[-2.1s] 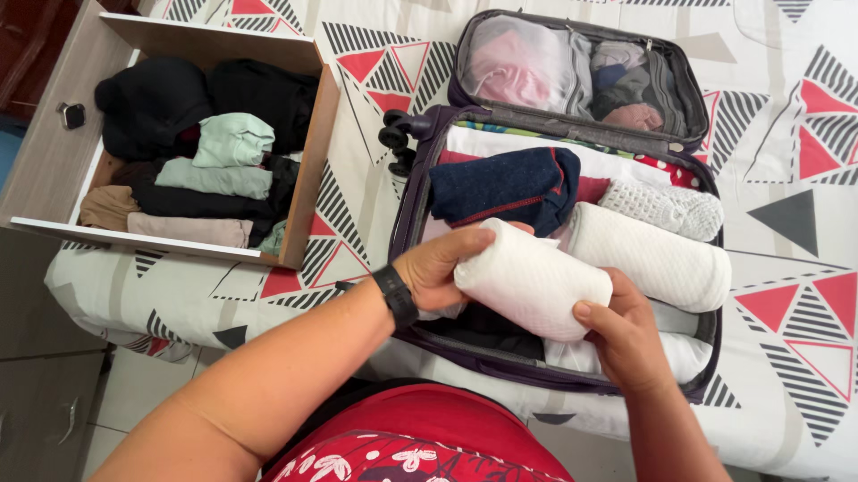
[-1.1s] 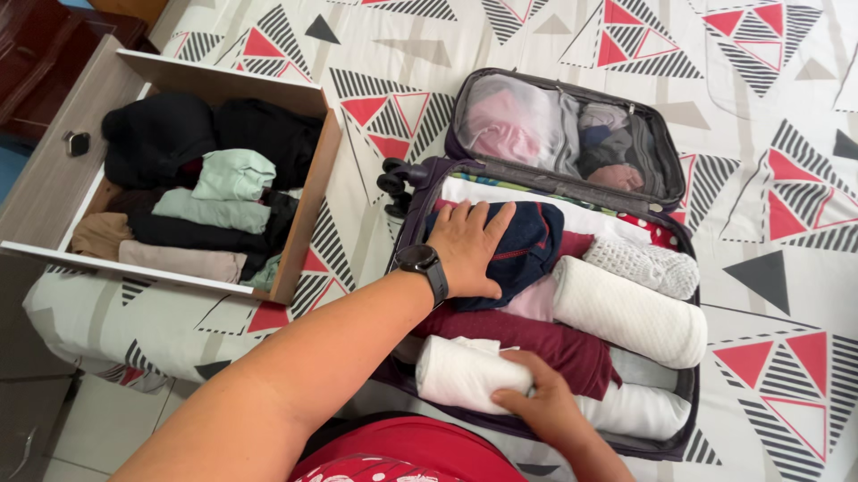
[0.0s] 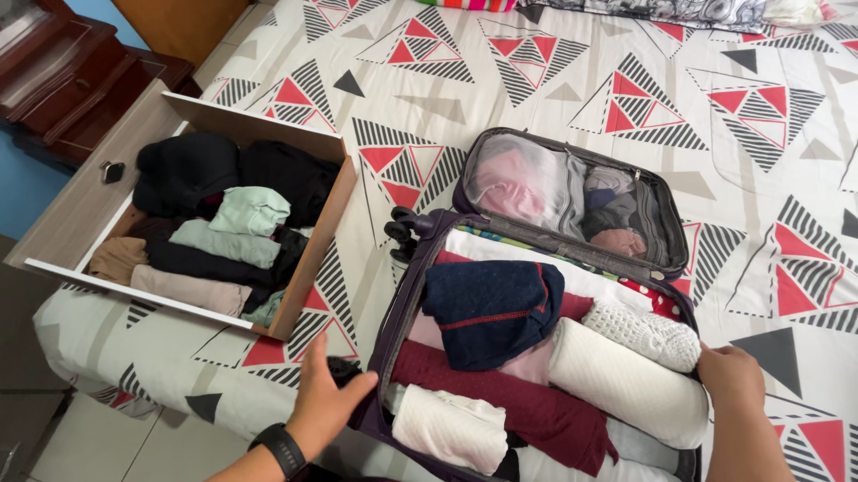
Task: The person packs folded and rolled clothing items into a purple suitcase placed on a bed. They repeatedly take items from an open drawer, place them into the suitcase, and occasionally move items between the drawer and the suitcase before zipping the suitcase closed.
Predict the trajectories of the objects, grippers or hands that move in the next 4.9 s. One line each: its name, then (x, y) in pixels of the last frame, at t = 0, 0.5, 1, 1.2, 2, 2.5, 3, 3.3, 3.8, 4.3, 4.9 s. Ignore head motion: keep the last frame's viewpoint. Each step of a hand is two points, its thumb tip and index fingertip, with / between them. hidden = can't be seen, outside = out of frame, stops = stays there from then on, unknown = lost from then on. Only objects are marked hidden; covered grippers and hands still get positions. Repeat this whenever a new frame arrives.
purple suitcase: (547, 328) (550, 318) (531, 308) (508, 304) (504, 318) (517, 315) stops
left hand: (371, 375)/(322, 332) (373, 379)/(372, 378) (366, 238)/(370, 244) (383, 167)/(383, 167) (476, 292)/(482, 264) (614, 451)/(620, 398) (613, 449)/(615, 390) (615, 449)/(618, 390) (613, 448)/(618, 389) (609, 448)/(621, 381) (608, 448)/(624, 377)
right hand: (699, 346)/(707, 351) (684, 352)/(701, 343) (658, 429)/(674, 438) (588, 458)/(603, 470) (713, 430)/(720, 427) (724, 416)/(712, 399) (721, 410)/(720, 411) (714, 406)/(709, 401) (677, 416)/(674, 421) (634, 413)/(632, 407) (617, 409)/(622, 380)

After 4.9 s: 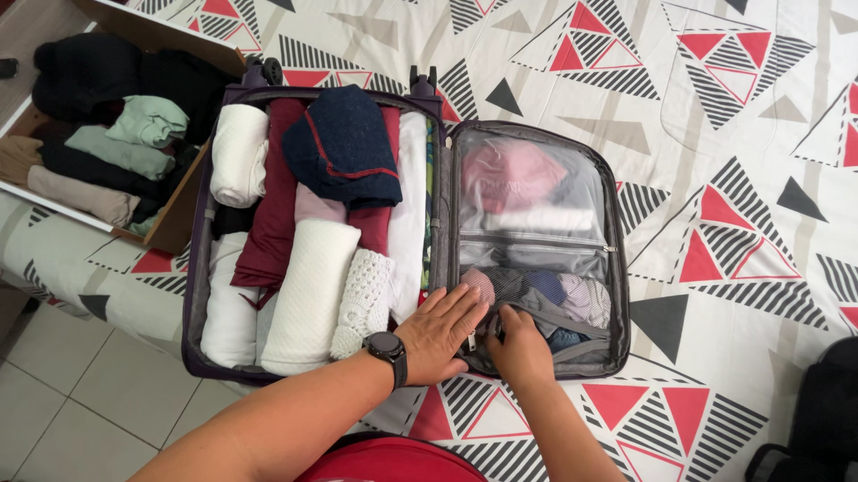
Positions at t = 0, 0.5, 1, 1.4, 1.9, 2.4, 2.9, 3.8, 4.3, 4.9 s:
white striped sock roll: hidden (529, 327) (487, 294) (389, 253) (166, 167) (185, 214) (170, 207) (146, 212) stops
left hand: (465, 367)/(484, 301) (467, 367)/(484, 299) (503, 313)/(490, 264) (403, 268)/(401, 239) (141, 147)/(153, 133) (138, 182)/(134, 180) (133, 181)/(131, 183) (369, 313)/(388, 283) (453, 335)/(471, 318) (501, 323)/(508, 297)
right hand: (490, 335)/(502, 309) (542, 335)/(543, 320) (503, 310)/(497, 300) (419, 279)/(424, 256) (189, 175)/(202, 164) (199, 216)/(196, 213) (188, 214)/(188, 201) (496, 284)/(506, 279) (514, 321)/(527, 323) (550, 324)/(546, 315)

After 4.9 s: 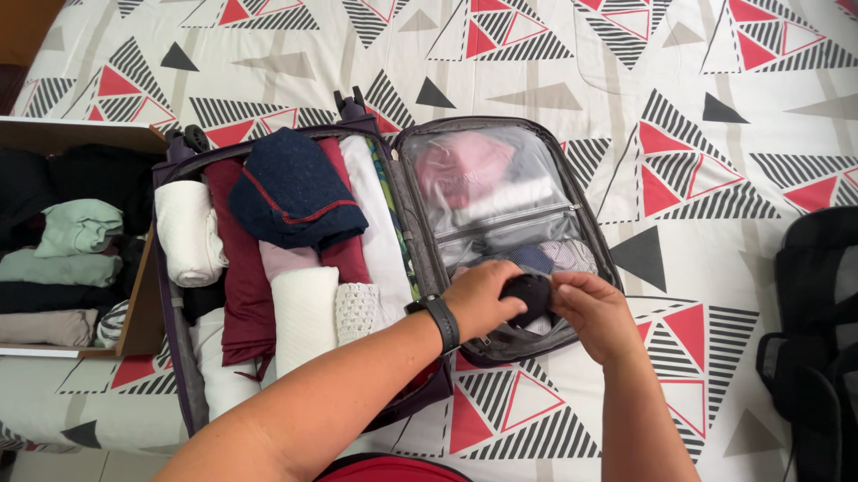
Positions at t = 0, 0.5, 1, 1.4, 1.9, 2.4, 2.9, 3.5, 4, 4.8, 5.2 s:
white striped sock roll: (114, 324) (114, 324) (114, 324) (114, 324) (114, 324) (114, 324) (118, 316) (123, 307) (100, 325) stops
black sock roll: (527, 296) (488, 287) (451, 276) (224, 239) (111, 262) hidden hidden (108, 282) stops
navy sock roll: hidden (553, 297) (514, 279) (278, 223) (102, 233) (149, 227) (159, 227) (124, 239) stops
left hand: (521, 308)/(518, 279) (484, 296)/(480, 273) (448, 280)/(442, 253) (226, 253)/(216, 227) (103, 272)/(98, 260) (158, 277)/(164, 266) (175, 336)/(191, 323) (128, 310)/(141, 301) (220, 321)/(216, 251) (448, 378)/(458, 325) (458, 368)/(465, 319)
right hand: (563, 291)/(556, 285) (555, 314)/(570, 304) (524, 292)/(525, 285) (288, 244)/(301, 227) (117, 246)/(129, 224) (171, 247)/(161, 234) (173, 268)/(166, 236) (149, 282)/(141, 233) (255, 260)/(257, 205) (504, 317)/(522, 287) (526, 307)/(534, 292)

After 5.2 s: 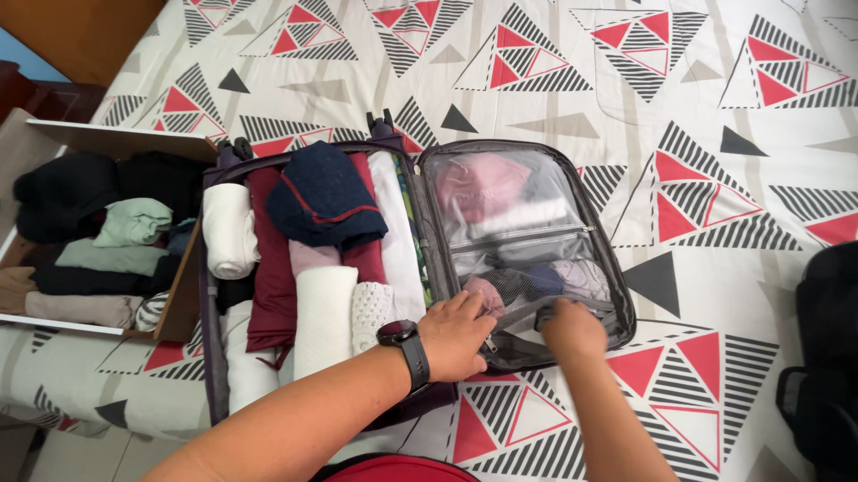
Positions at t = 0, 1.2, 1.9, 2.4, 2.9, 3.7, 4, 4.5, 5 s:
gray sock bundle: (543, 312) (483, 330) (474, 298) (221, 252) (198, 268) (194, 270) (187, 267) (171, 270) (154, 272)
pale lilac sock bundle: (581, 277) (586, 281) (519, 266) (270, 211) (193, 228) (198, 229) (184, 224) (210, 228) (173, 218)
left hand: (480, 368)/(489, 321) (494, 313)/(493, 302) (479, 263)/(480, 258) (214, 227)/(224, 222) (192, 247)/(192, 247) (208, 311)/(229, 274) (200, 291)/(215, 287) (202, 291)/(213, 264) (172, 269)/(182, 243)
right hand: (549, 320)/(558, 306) (578, 309)/(576, 304) (519, 278)/(517, 260) (272, 229)/(281, 202) (200, 226)/(204, 191) (209, 229)/(212, 222) (204, 252)/(195, 239) (215, 261)/(217, 235) (187, 247)/(184, 214)

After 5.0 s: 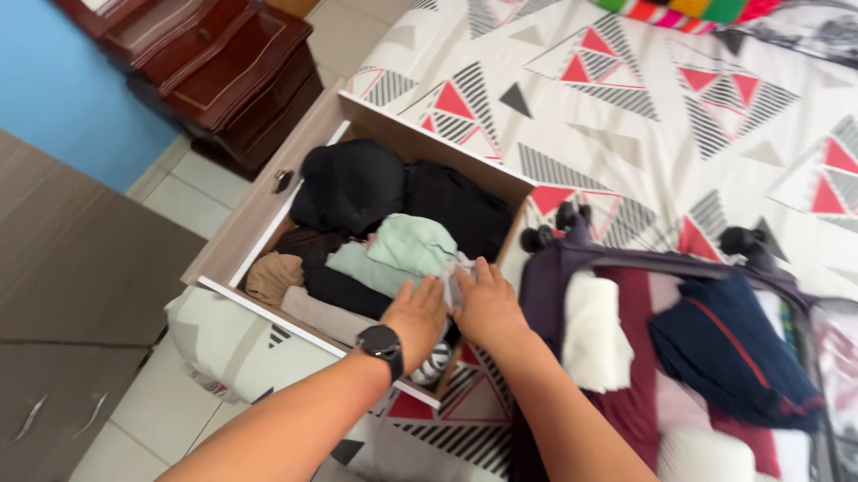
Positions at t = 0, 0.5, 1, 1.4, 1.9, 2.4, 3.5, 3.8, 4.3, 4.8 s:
blue sock roll: hidden hidden outside outside outside outside outside (654, 419) (433, 327) (392, 266)
off-white sock bundle: hidden hidden outside outside outside outside outside (705, 410) (467, 334) (456, 313)
left hand: (430, 326)/(442, 297) outside/(709, 415) outside outside outside outside outside/(772, 450) (669, 425)/(638, 380) (440, 334)/(425, 303) (401, 267)/(381, 255)
right hand: (458, 311)/(459, 269) (710, 389)/(706, 358) outside outside outside outside outside/(840, 468) (698, 431)/(699, 390) (465, 343)/(465, 316) (455, 323)/(458, 298)

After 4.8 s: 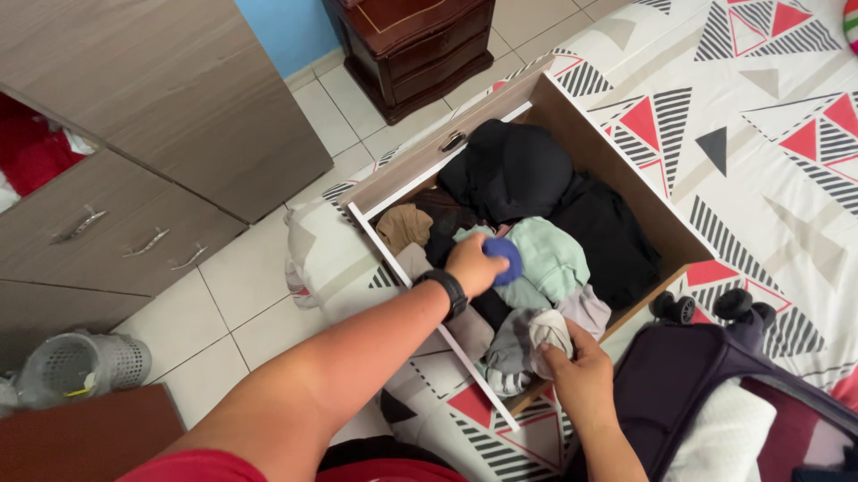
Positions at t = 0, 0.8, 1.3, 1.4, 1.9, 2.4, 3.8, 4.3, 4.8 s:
blue sock roll: (501, 260) (491, 224) (491, 219) (492, 221) (492, 218) (479, 220) stops
off-white sock bundle: (550, 337) (566, 322) (572, 288) (573, 290) (570, 282) (571, 293) stops
left hand: (508, 264)/(491, 242) (488, 222)/(484, 214) (475, 233)/(480, 204) (472, 235)/(479, 205) (470, 240)/(479, 203) (522, 320)/(532, 288) outside outside outside
right hand: (544, 346)/(555, 321) (566, 327)/(581, 305) (556, 310)/(554, 296) (557, 315)/(552, 299) (553, 311)/(544, 290) (559, 371)/(560, 352) outside outside outside

